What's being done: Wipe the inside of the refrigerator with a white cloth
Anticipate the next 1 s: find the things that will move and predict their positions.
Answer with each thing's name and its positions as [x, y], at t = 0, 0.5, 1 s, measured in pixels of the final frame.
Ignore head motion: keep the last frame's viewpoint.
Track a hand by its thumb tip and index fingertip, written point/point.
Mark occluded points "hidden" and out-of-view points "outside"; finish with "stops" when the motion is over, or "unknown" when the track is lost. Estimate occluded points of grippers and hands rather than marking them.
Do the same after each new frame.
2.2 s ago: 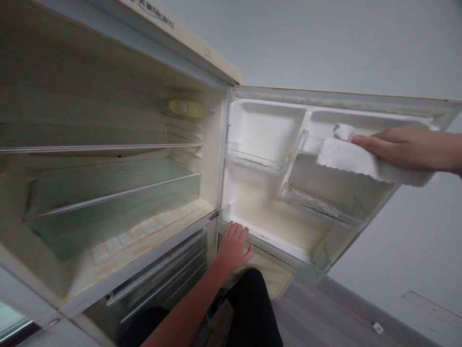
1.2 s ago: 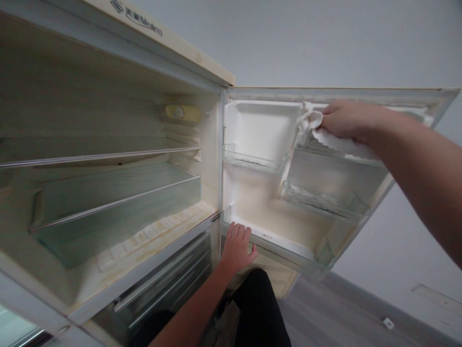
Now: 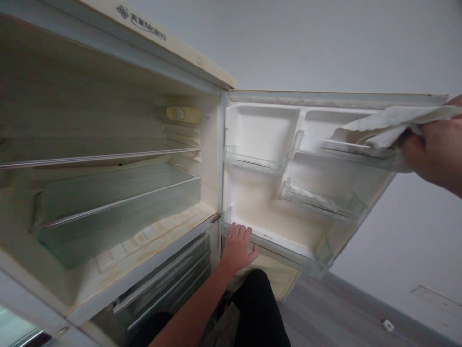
white cloth: hidden [348, 162] [231, 295]

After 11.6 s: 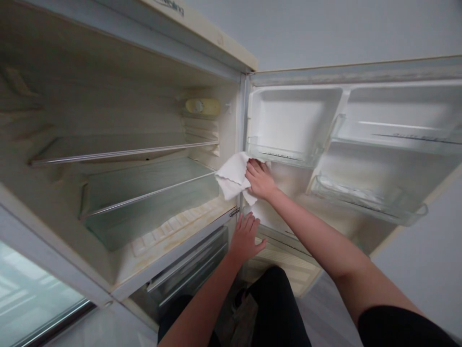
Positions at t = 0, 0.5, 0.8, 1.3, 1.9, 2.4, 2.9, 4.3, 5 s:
white cloth: [235, 176] [256, 181] [272, 182] [285, 208] [337, 230] [326, 229] [276, 211] [283, 226] [319, 243]
right hand: [245, 183]/[244, 173] [265, 179]/[261, 167] [278, 188]/[277, 173] [298, 211]/[290, 201] [364, 231]/[353, 217] [345, 224]/[342, 222] [284, 204]/[284, 203] [286, 225]/[280, 228] [333, 238]/[317, 236]

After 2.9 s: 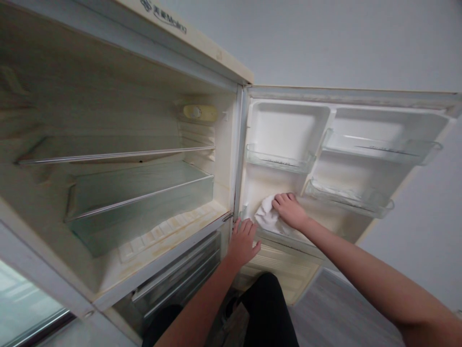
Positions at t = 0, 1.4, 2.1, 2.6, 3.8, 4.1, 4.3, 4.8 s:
white cloth: [269, 214] [276, 228] [309, 243] [325, 236] [293, 252] stops
right hand: [277, 207]/[276, 206] [279, 227]/[273, 230] [321, 238]/[307, 237] [338, 236]/[332, 234] [306, 259]/[303, 249] stops

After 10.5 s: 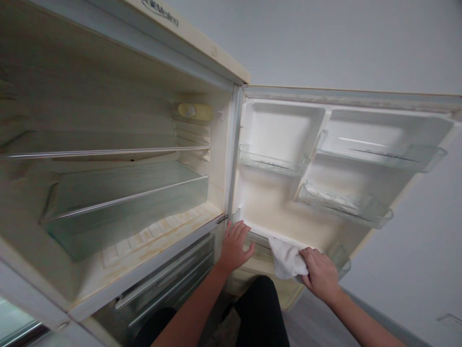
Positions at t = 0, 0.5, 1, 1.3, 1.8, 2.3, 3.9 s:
white cloth: [287, 258] [287, 259] [287, 258] [287, 258] [287, 259] [287, 259] [247, 248]
right hand: [302, 266]/[300, 256] [302, 266]/[300, 255] [301, 265]/[300, 256] [302, 265]/[300, 256] [301, 265]/[299, 256] [303, 266]/[299, 256] [253, 249]/[250, 232]

